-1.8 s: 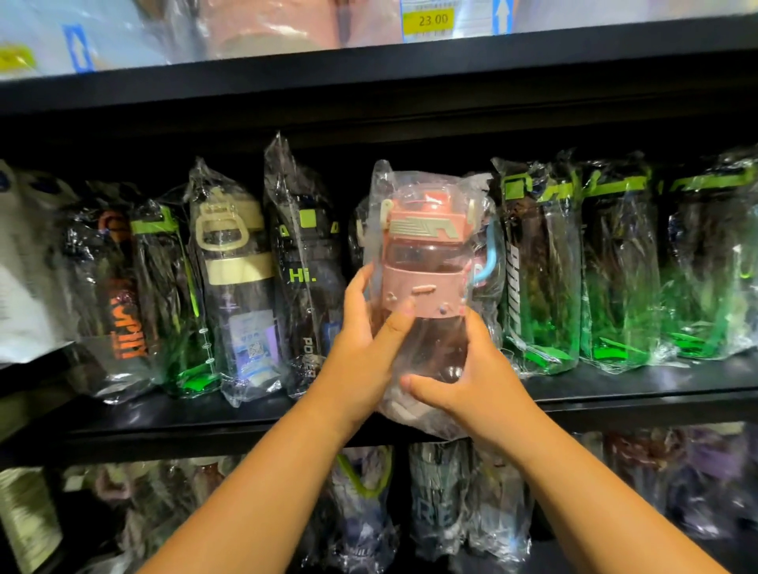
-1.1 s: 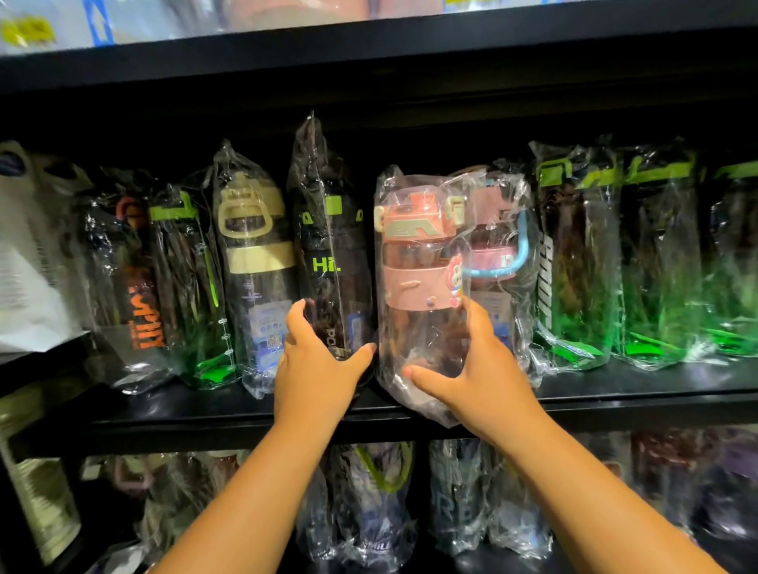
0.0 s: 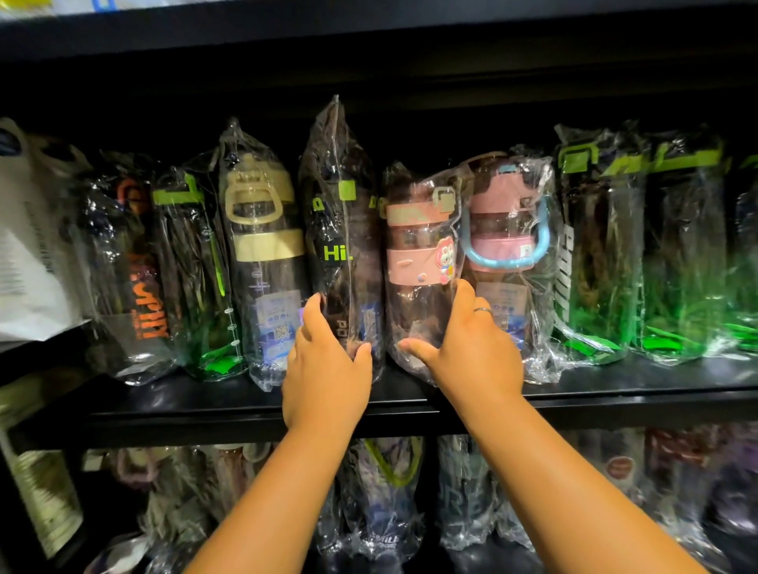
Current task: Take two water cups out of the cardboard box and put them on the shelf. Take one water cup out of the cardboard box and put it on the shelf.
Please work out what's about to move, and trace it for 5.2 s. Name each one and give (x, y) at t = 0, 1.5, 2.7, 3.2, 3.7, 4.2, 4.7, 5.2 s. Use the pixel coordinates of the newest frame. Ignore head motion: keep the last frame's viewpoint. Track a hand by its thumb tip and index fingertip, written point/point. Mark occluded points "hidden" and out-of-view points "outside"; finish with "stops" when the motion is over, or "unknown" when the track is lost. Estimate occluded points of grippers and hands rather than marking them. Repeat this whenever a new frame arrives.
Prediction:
pink-lidded bottle with pink band: (420, 272) hidden hidden hidden hidden hidden (439, 266) (439, 266)
black "Hi." bottle: (346, 260) hidden hidden hidden hidden hidden (330, 261) (330, 261)
left hand: (366, 338)/(313, 291) outside outside outside outside outside outside/(728, 565) outside/(400, 405)
right hand: (400, 339)/(462, 279) outside outside outside outside outside outside outside/(587, 566)

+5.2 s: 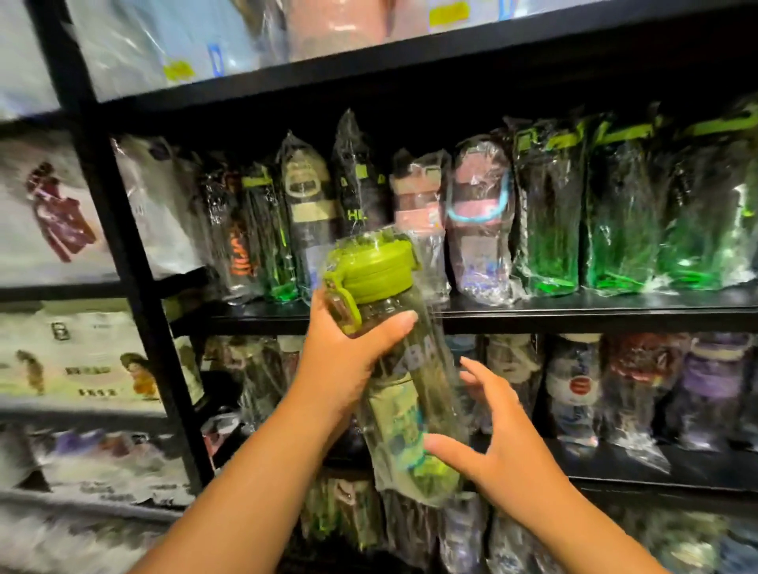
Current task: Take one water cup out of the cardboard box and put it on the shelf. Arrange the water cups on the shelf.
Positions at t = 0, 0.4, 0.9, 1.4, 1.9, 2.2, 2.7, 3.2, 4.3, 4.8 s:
lime green bottle with loop handle: (397, 367) (388, 244) (397, 229) (406, 229) (408, 227) (410, 225) (417, 218) stops
left hand: (420, 326)/(366, 279) (410, 198)/(346, 167) (418, 178)/(347, 151) (441, 260)/(372, 227) (438, 256)/(378, 227) (440, 254)/(382, 224) (441, 272)/(390, 236) (436, 267)/(389, 234) (242, 277)/(203, 254) (252, 270)/(204, 251)
right hand: (428, 452)/(454, 357) (488, 289)/(490, 287) (481, 284)/(485, 284) (479, 287)/(485, 289) (481, 291)/(487, 293) (480, 293)/(487, 295) (477, 300)/(486, 297) (478, 302)/(487, 297) (258, 292)/(269, 282) (265, 292)/(267, 285)

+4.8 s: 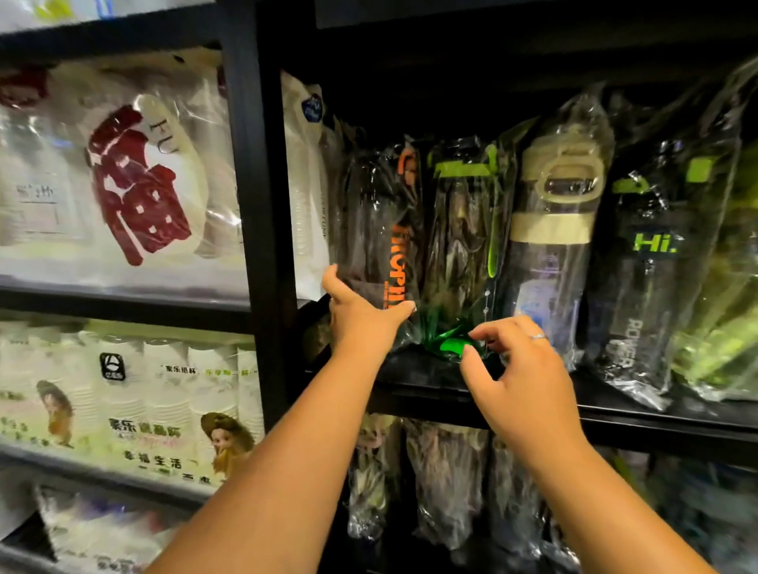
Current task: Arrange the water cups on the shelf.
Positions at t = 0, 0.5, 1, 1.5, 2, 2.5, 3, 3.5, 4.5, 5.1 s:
black "Hi." bottle: (655, 251) (655, 251) (655, 251) (655, 251) (655, 251) (655, 251) (655, 251) (646, 251) (639, 251) (688, 260)
left hand: (409, 302)/(335, 266) (396, 314)/(325, 270) (473, 338)/(429, 291) (493, 304)/(420, 261) (491, 306)/(418, 256) (494, 316)/(418, 259) (585, 354)/(537, 293) (582, 361)/(528, 293) (589, 362)/(529, 296) (594, 345)/(524, 283)
right hand: (465, 350)/(469, 340) (468, 358)/(468, 354) (533, 339)/(539, 328) (552, 342)/(559, 341) (554, 343)/(557, 342) (558, 342)/(560, 340) (598, 332)/(692, 279) (595, 327)/(699, 267) (591, 327)/(677, 283) (633, 353)/(727, 293)

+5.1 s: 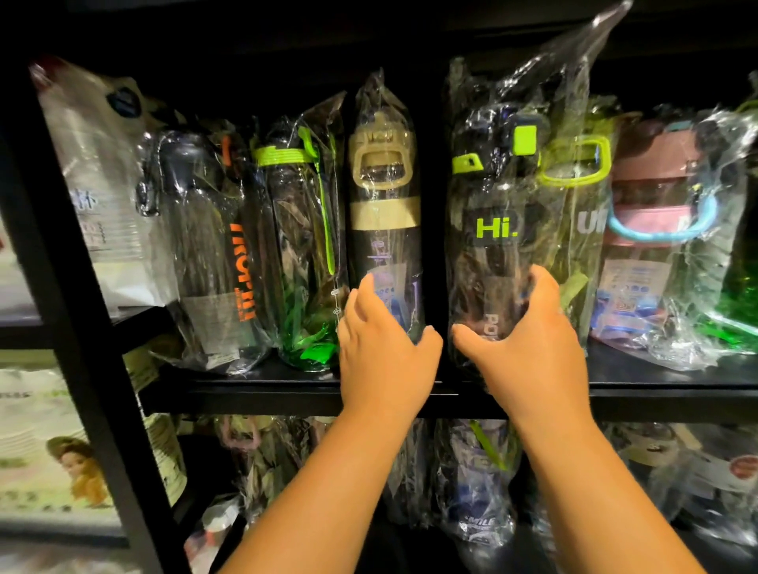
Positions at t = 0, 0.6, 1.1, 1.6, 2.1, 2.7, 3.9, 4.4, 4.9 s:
lime green bottle with loop handle: (577, 231) (577, 231) (577, 231) (577, 231) (577, 231) (552, 227) (559, 228) (553, 237) (553, 237)
beige-lidded bottle with cream band: (385, 231) (383, 230) (378, 233) (371, 234) (372, 249) stops
black "Hi." bottle: (497, 237) (496, 236) (488, 236) (471, 235) stops
pink bottle with blue handle: (649, 233) (649, 233) (649, 233) (649, 233) (649, 233) (659, 235) (664, 242) stops
green gradient sports bottle: (737, 243) (737, 243) (737, 243) (737, 243) (737, 243) (737, 243) (737, 243) (737, 243) (750, 229)
left hand: (428, 324)/(365, 270) (418, 297)/(346, 261) (419, 310)/(344, 266) (408, 331)/(339, 275) (634, 340)/(543, 271) (596, 296)/(499, 250) (602, 307)/(523, 246) outside outside/(692, 241)
right hand: (455, 327)/(532, 264) (454, 331)/(527, 266) (448, 328)/(521, 262) (436, 329)/(507, 263) (655, 324)/(715, 278) (620, 302)/(677, 252) (630, 317)/(674, 275) outside outside

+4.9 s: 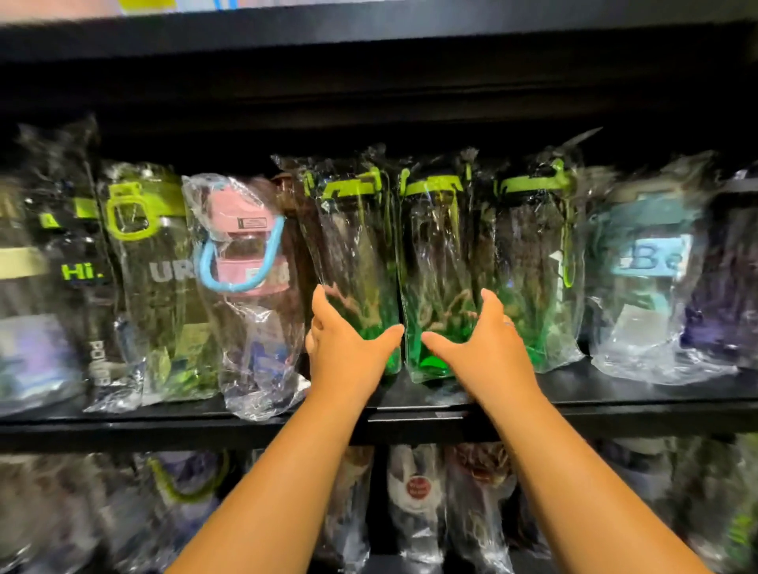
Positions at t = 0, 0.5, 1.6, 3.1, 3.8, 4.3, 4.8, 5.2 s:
green gradient sports bottle: (537, 266) (537, 266) (537, 266) (540, 258) (539, 259) (564, 364) stops
dark purple bottle: (728, 270) (728, 270) (728, 270) (728, 270) (731, 253) (720, 356) stops
clear bottle with green "MAKE IT" lettering: hidden hidden hidden hidden outside outside outside (743, 481)
left hand: (402, 322)/(320, 282) (398, 326)/(323, 281) (577, 385)/(519, 309) (587, 333)/(505, 276) (592, 336)/(508, 282) (626, 370)/(541, 308) outside/(621, 510) outside/(590, 524)
right hand: (422, 331)/(486, 284) (414, 334)/(463, 301) (587, 348)/(620, 319) (671, 320)/(712, 273) (703, 320)/outside (742, 356)/outside (724, 548)/outside (686, 526)/(745, 488)

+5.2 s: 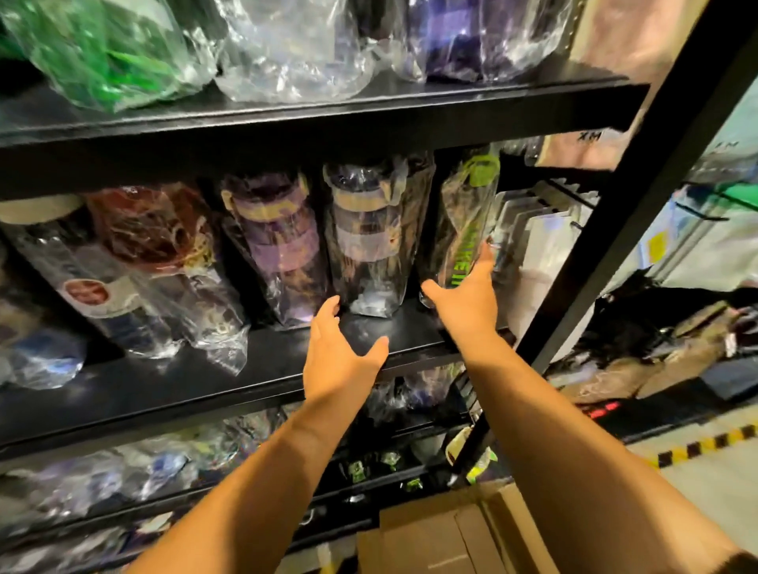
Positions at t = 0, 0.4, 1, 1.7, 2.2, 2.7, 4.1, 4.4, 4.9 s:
clear bottle with green "MAKE IT" lettering: (462, 227) (481, 242) (473, 240) (477, 240) (472, 255) stops
navy bottle with pale blue band: (370, 239) (370, 239) (367, 232) (379, 247) (384, 254) stops
purple bottle with lilac band: (281, 249) (281, 249) (281, 249) (281, 249) (281, 249) (281, 249) (289, 274) stops
clear bottle with red-brown lid: (175, 266) (175, 266) (175, 266) (175, 266) (175, 266) (175, 266) (204, 262) (199, 270) (203, 276)
left hand: (384, 334)/(332, 293) (400, 326)/(338, 289) (403, 281)/(351, 298) (410, 304)/(355, 300) (406, 329)/(333, 292) (237, 337)/(155, 319) (244, 309)/(207, 328) (243, 324)/(193, 329) (229, 353)/(178, 318)
right hand: (426, 279)/(488, 237) (435, 288)/(497, 258) (434, 287)/(503, 259) (432, 286)/(502, 260) (436, 303)/(504, 267) (274, 346)/(334, 295) (265, 337)/(310, 327) (265, 340)/(308, 323) (269, 364)/(336, 319)

